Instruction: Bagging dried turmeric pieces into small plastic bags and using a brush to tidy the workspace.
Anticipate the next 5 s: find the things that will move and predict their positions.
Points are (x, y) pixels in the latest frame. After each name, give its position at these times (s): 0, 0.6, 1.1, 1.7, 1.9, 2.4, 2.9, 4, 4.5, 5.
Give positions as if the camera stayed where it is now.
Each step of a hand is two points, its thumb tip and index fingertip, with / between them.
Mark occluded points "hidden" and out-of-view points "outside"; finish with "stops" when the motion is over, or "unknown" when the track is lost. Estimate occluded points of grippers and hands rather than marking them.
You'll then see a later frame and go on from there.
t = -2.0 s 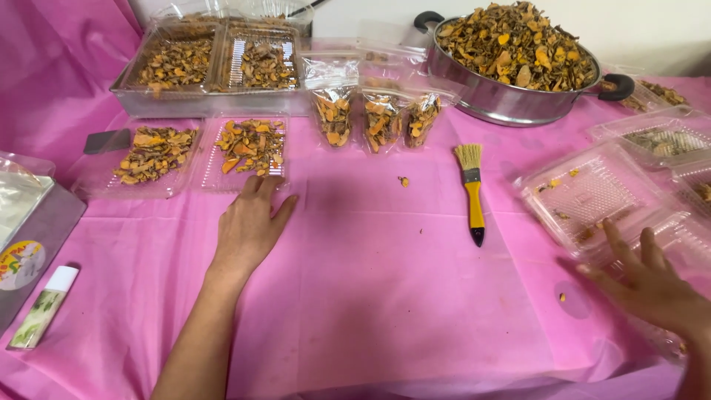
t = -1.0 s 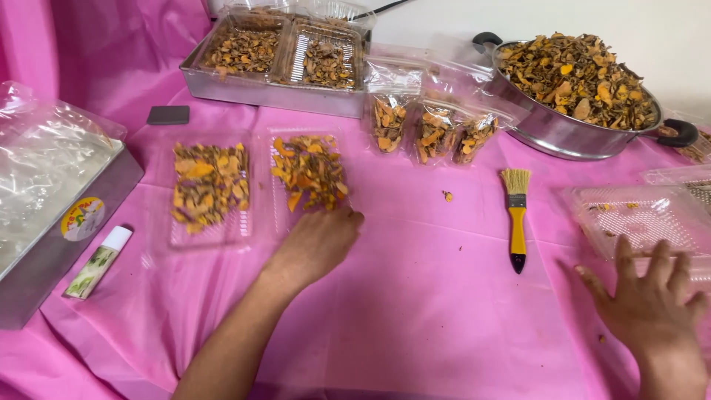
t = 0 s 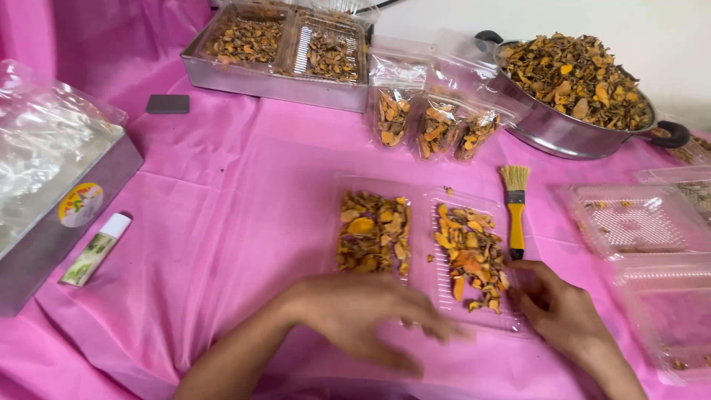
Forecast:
yellow-handled paintbrush: (515, 213) (515, 216) (510, 213) (508, 222) (514, 234) (533, 249) (518, 263) (533, 267) (546, 273) (522, 230)
left hand: (410, 375)/(468, 337) (386, 271)/(385, 213) (371, 236)/(363, 205) (390, 266)/(390, 218) stops
right hand: (513, 295)/(511, 266) (514, 219)/(524, 206) (511, 246)/(530, 238) (523, 236)/(522, 227) (533, 243)/(529, 240) (547, 253)/(553, 247) (530, 276)/(528, 261) (559, 272)/(546, 256) (578, 277)/(563, 263) (533, 244)/(533, 230)

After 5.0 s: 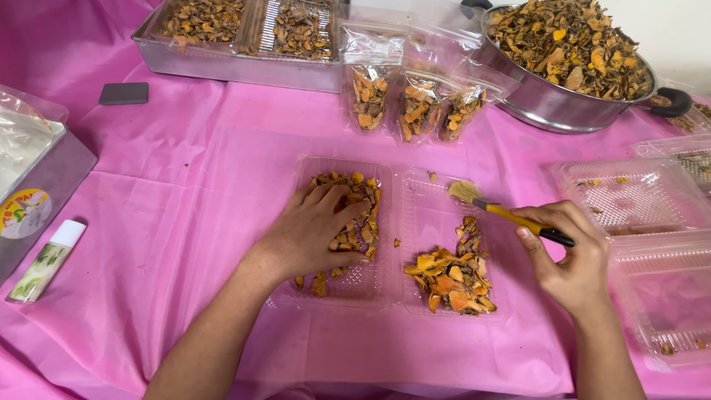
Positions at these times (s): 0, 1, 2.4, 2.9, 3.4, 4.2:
yellow-handled paintbrush: (509, 213) (528, 238) (539, 243) (532, 242) (535, 245) (526, 230)
left hand: (365, 260)/(368, 206) (363, 261)/(368, 208) (431, 329)/(422, 295) (434, 314)/(412, 285) (408, 273)/(415, 268) (433, 187)/(434, 188)
right hand: (520, 229)/(519, 215) (547, 241)/(535, 233) (572, 254)/(557, 237) (564, 255)/(548, 236) (563, 254)/(550, 236) (523, 249)/(545, 241)

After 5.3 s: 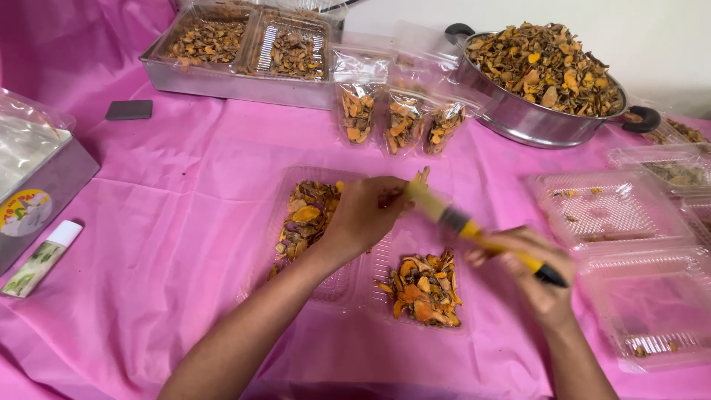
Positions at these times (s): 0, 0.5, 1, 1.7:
yellow-handled paintbrush: (484, 237) (506, 216) (491, 228) (496, 220)
left hand: (411, 199)/(410, 210) (411, 200)/(415, 198) (402, 192)/(409, 189) (411, 197)/(420, 181)
right hand: (505, 257)/(483, 241) (523, 236)/(508, 216) (524, 252)/(505, 229) (524, 242)/(502, 223)

